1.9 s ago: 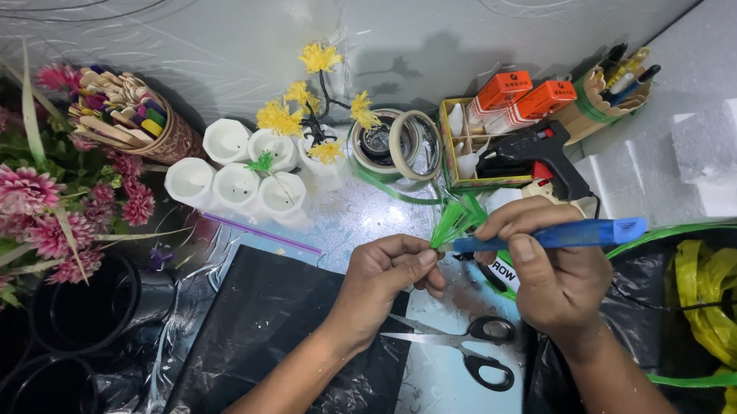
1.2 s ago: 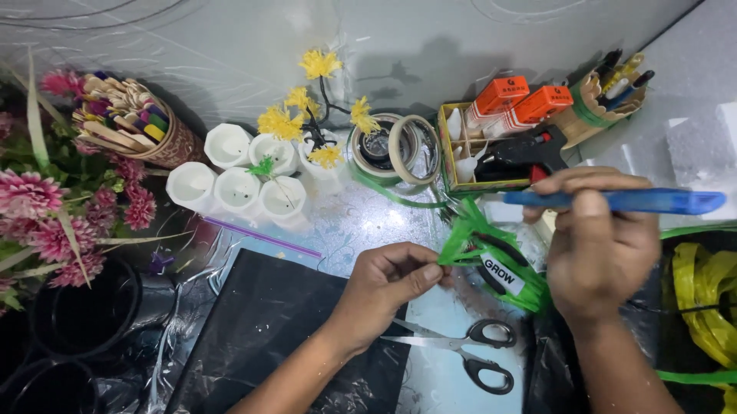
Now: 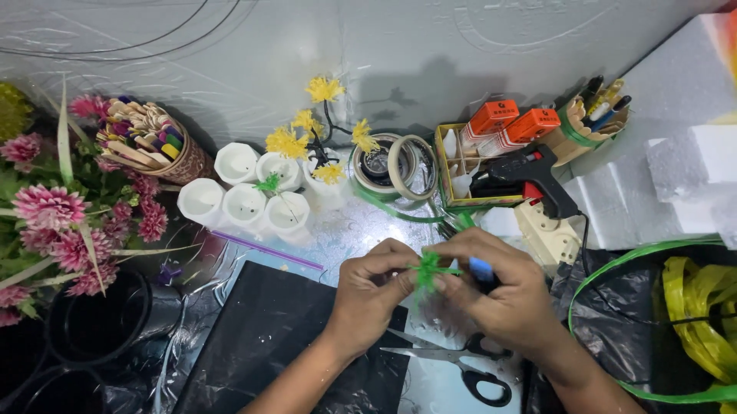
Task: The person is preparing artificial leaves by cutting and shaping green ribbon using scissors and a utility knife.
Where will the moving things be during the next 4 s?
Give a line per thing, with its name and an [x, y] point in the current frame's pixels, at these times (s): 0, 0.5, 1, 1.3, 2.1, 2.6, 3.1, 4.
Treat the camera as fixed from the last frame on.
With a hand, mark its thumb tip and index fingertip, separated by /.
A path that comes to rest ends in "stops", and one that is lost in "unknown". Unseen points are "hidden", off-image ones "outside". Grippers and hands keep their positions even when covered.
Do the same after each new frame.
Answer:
blue utility knife: [480, 270] [477, 268] [487, 262] [479, 264] [482, 253] [472, 239] [530, 230] [528, 256]
green ribbon tuft on wire stem: [427, 270] [423, 259] [401, 241] [417, 248] [433, 244] [425, 238] [424, 236] [430, 239]
left hand: [422, 273]/[426, 265] [433, 275]/[427, 251] [403, 253]/[414, 261] [415, 262]/[416, 258] [433, 276]/[429, 268] [417, 264]/[423, 262] [412, 264]/[419, 254] [417, 269]/[419, 252]
right hand: [433, 280]/[427, 253] [432, 274]/[430, 264] [439, 261]/[432, 251] [427, 273]/[429, 259] [433, 269]/[443, 273] [448, 261]/[434, 261] [491, 246]/[489, 239] [469, 268]/[473, 257]

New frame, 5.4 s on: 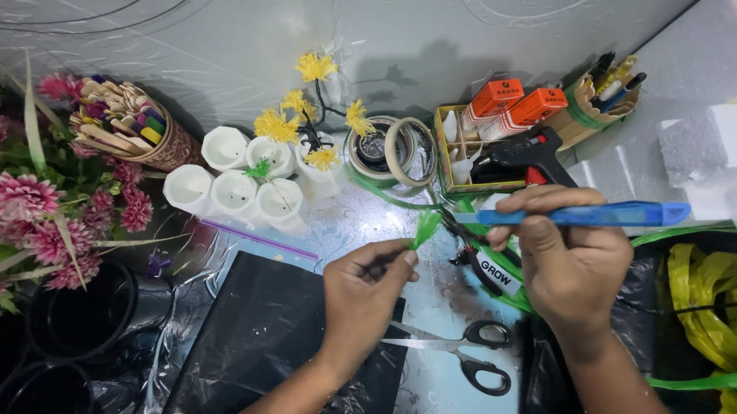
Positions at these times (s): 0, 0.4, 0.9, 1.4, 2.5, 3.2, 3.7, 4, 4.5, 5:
blue utility knife: [578, 215] [548, 224] [477, 256] [554, 232] [572, 237] [586, 253] [444, 243] [434, 283] stops
green ribbon tuft on wire stem: [425, 229] [419, 226] [406, 229] [409, 230] [427, 226] [440, 234] [385, 220] [382, 231] [398, 230] [403, 238]
left hand: [414, 257]/[414, 244] [416, 255]/[414, 226] [417, 263]/[420, 268] [384, 238]/[386, 249] [415, 251]/[415, 246] [424, 258]/[424, 251] [408, 245]/[405, 223] [410, 248]/[406, 227] [399, 242]/[393, 215] [413, 252]/[398, 252]
right hand: [526, 217]/[530, 213] [534, 233]/[527, 222] [473, 261]/[467, 249] [538, 235]/[533, 225] [487, 238]/[482, 230] [493, 249]/[491, 245] [434, 267]/[441, 241] [436, 264]/[430, 240] [435, 249]/[427, 242] [414, 277]/[406, 263]

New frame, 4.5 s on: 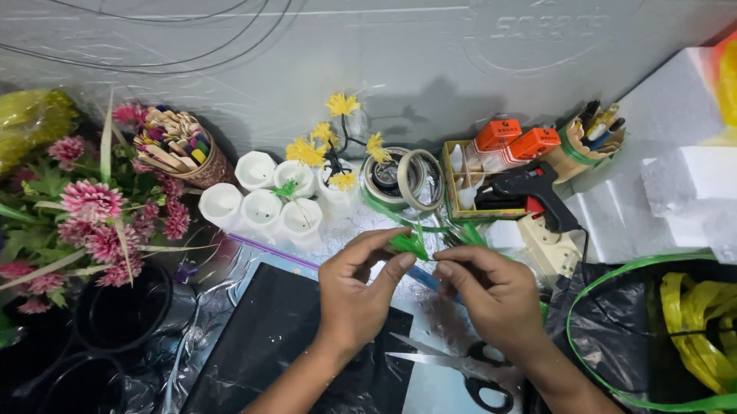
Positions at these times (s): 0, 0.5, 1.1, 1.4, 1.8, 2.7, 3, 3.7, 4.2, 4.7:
green ribbon tuft on wire stem: [411, 245] [414, 254] [416, 252] [423, 245] [417, 250] [427, 256] [434, 260] [443, 253] [439, 258] [447, 259]
left hand: [411, 256]/[407, 231] [423, 266]/[410, 266] [403, 256]/[403, 252] [403, 265]/[411, 246] [414, 262]/[412, 260] [422, 267]/[422, 272] [428, 271]/[424, 276] [431, 272]/[427, 266] [425, 270]/[422, 275] [431, 274]/[429, 275]
right hand: [444, 264]/[436, 259] [424, 290]/[417, 277] [430, 278]/[425, 282] [431, 275]/[426, 284] [432, 275]/[425, 286] [444, 262]/[440, 274] [436, 274]/[435, 267] [440, 265]/[439, 268] [441, 267]/[440, 252] [432, 275]/[434, 255]

